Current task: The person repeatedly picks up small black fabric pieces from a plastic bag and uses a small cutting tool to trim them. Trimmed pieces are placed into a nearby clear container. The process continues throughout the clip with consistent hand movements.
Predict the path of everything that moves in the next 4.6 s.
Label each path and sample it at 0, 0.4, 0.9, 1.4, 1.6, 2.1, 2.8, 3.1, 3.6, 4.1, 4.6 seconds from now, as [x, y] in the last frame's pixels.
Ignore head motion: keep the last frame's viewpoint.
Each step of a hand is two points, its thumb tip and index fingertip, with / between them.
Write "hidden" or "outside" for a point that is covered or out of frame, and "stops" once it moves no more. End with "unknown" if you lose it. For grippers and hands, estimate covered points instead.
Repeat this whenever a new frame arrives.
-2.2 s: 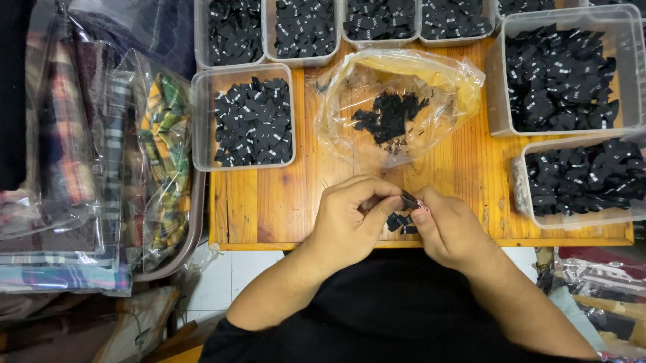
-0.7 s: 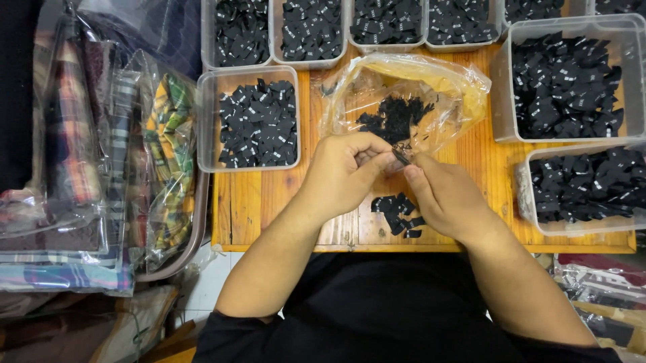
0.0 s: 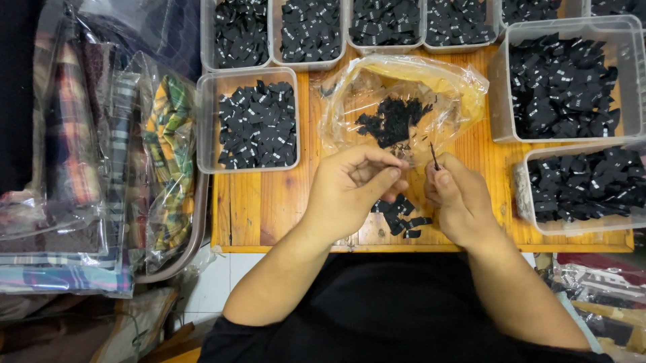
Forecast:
pink-handled thread snips: [437, 167] [434, 167] [452, 176] [452, 172] [452, 172] [452, 176] [420, 185] [415, 178] [410, 173] [408, 164] [409, 171]
left hand: [400, 171]/[406, 162] [398, 167]/[397, 152] [399, 174]/[403, 160] [385, 183]/[406, 161] [389, 183]/[407, 157] [411, 175]/[414, 165] [406, 177]/[408, 167] [402, 167]/[404, 159] [401, 165]/[404, 158] [398, 160]/[400, 153] [394, 163]/[398, 157]
right hand: [444, 167]/[431, 194] [433, 169]/[420, 180] [421, 174]/[420, 170] [419, 171]/[418, 168] [424, 172]/[422, 171] [422, 173]/[420, 169] [422, 192]/[413, 189] [417, 184]/[405, 183] [411, 175]/[401, 178] [416, 169]/[401, 182] [413, 176]/[402, 180]

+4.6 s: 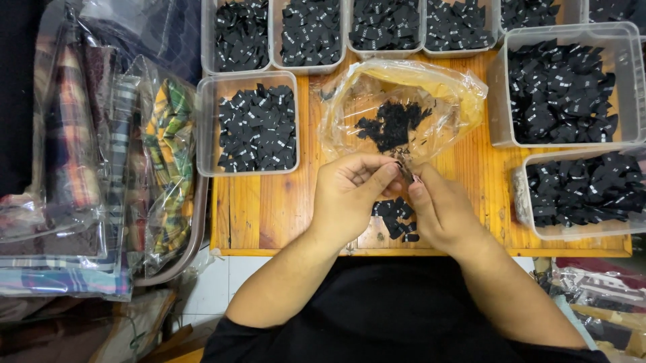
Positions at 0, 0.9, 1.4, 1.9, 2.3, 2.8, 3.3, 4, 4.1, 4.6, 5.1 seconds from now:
pink-handled thread snips: [410, 175] [408, 176] [412, 174] [409, 174] [409, 167] [438, 172] [435, 170] [452, 187] [473, 180] [520, 171] [579, 147]
small black fabric label: [398, 163] [398, 165] [399, 167] [398, 167] [400, 163] [349, 158] [314, 159] [407, 183] [424, 184] [462, 166] [509, 136]
left hand: [394, 167]/[398, 162] [396, 170]/[399, 164] [397, 169]/[400, 163] [400, 171]/[401, 166] [396, 167]/[400, 161] [345, 163]/[348, 151] [299, 170]/[315, 152] [398, 192]/[399, 159] [414, 192]/[413, 155] [403, 188]/[406, 186] [374, 207]/[386, 177]
right hand: [413, 181]/[403, 184] [414, 184]/[405, 192] [424, 177]/[409, 195] [416, 178]/[407, 190] [418, 174]/[408, 190] [434, 180]/[427, 171] [436, 182]/[419, 179] [429, 190]/[437, 169] [438, 191]/[439, 170] [480, 169]/[483, 177] [529, 133]/[538, 139]

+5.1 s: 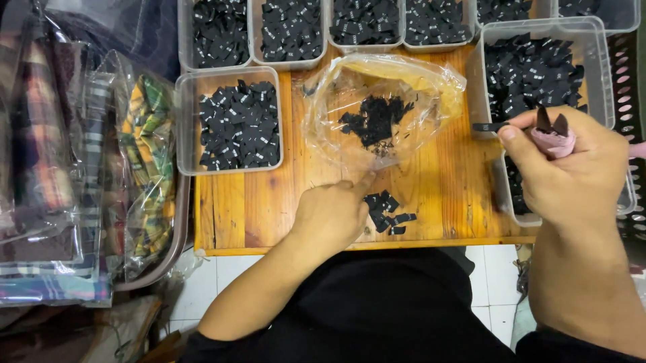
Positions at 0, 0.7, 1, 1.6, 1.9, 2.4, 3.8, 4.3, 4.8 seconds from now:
pink-handled thread snips: [552, 136] [606, 97] outside outside [511, 99] [422, 159] [413, 186] [418, 184] [442, 152]
left hand: [359, 201]/[371, 172] [374, 197]/[382, 189] [375, 132]/[374, 142] [388, 124]/[394, 110] [413, 122]/[420, 96] [430, 142]/[428, 135] [426, 175]/[422, 169] [430, 176]/[426, 175] [364, 212]/[383, 202]
right hand: [506, 124]/[514, 130] [554, 89]/[561, 93] outside/[627, 0] outside [513, 91]/[482, 110] [417, 153]/[404, 180] [407, 201]/[396, 177] [400, 192]/[405, 224] [437, 161]/[411, 170]

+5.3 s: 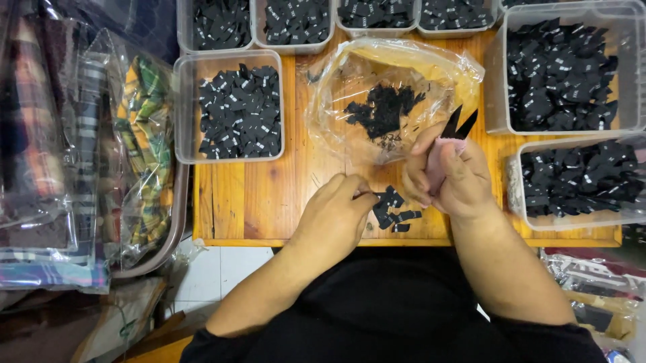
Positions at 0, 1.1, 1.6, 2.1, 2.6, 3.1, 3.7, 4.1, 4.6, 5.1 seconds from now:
pink-handled thread snips: [450, 144] [431, 147] [410, 155] [410, 156] [406, 156] [404, 156] [398, 152] [393, 149] [392, 146] [392, 144]
small black fabric label: [378, 197] [391, 142] [394, 140] [396, 142] [393, 144] [393, 142] [390, 142] [385, 142] [385, 140] [385, 136]
left hand: [368, 202]/[373, 205] [382, 145]/[389, 137] [387, 139]/[395, 131] [389, 143]/[393, 133] [387, 144]/[387, 136] [387, 142]/[390, 136] [387, 138]/[391, 134] [384, 141]/[388, 135] stops
right hand: [452, 144]/[414, 152] [438, 150]/[409, 164] [419, 160]/[395, 164] [411, 160]/[396, 156] [411, 162]/[398, 165] [412, 160]/[399, 167] [407, 158]/[397, 169] [399, 158]/[392, 169] [398, 153]/[394, 172] [400, 141]/[399, 176]

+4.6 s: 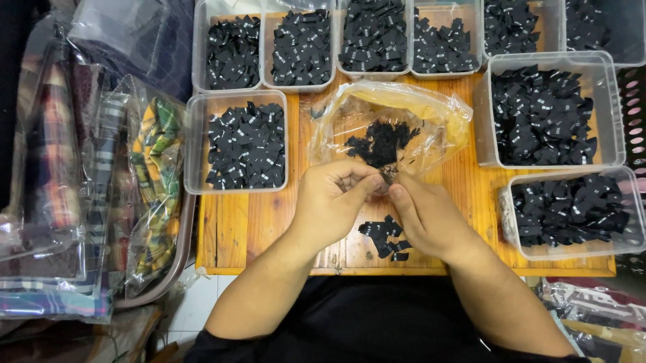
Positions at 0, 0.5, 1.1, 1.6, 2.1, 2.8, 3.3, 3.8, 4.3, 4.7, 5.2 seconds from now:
pink-handled thread snips: [389, 179] [389, 177] [417, 174] [414, 175] [409, 176] [410, 175] [399, 175] [394, 177] stops
small black fabric label: [382, 175] [382, 171] [378, 165] [364, 154] [377, 164] [373, 158] [383, 165] [383, 168] [375, 168] [378, 169] [380, 171]
left hand: [379, 173]/[385, 171] [377, 173]/[381, 169] [371, 166]/[376, 158] [360, 161]/[364, 135] [374, 167]/[368, 157] [364, 166]/[370, 151] [378, 171]/[372, 166] [379, 171]/[370, 162] [374, 170]/[353, 151] [377, 172]/[353, 151] [378, 175]/[353, 157]
right hand: [395, 186]/[391, 203] [396, 175]/[396, 208] [426, 168]/[405, 197] [424, 172]/[407, 199] [419, 178]/[404, 203] [418, 180]/[401, 200] [409, 180]/[396, 197] [401, 181]/[388, 194] stops

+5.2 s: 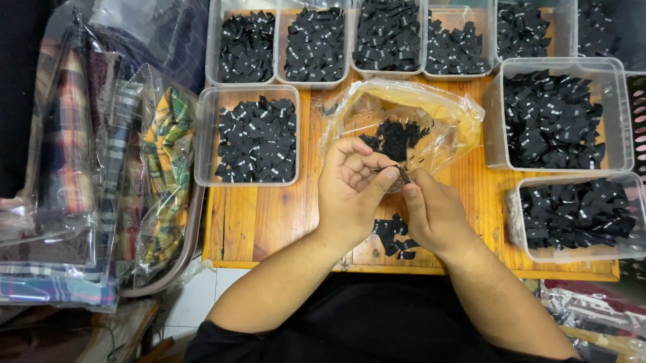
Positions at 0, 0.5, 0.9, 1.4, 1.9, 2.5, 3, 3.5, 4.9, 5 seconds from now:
pink-handled thread snips: [406, 176] [406, 178] [407, 179] [407, 178] [408, 174] [408, 175] [408, 175] [433, 170] [438, 176] [439, 174]
left hand: [393, 171]/[368, 153] [393, 170]/[369, 154] [394, 171]/[369, 156] [395, 172]/[369, 157] [396, 170]/[369, 153] [397, 172]/[372, 156] [397, 174]/[375, 158] [387, 163]/[382, 156] [377, 169]/[384, 189] [479, 358]/[460, 346]
right hand: [413, 182]/[401, 192] [414, 183]/[400, 193] [416, 185]/[401, 192] [413, 187]/[402, 195] [418, 180]/[405, 199] [419, 180]/[404, 197] [416, 180]/[403, 196] [443, 173]/[421, 194] [448, 181]/[429, 197] [449, 179]/[429, 195]

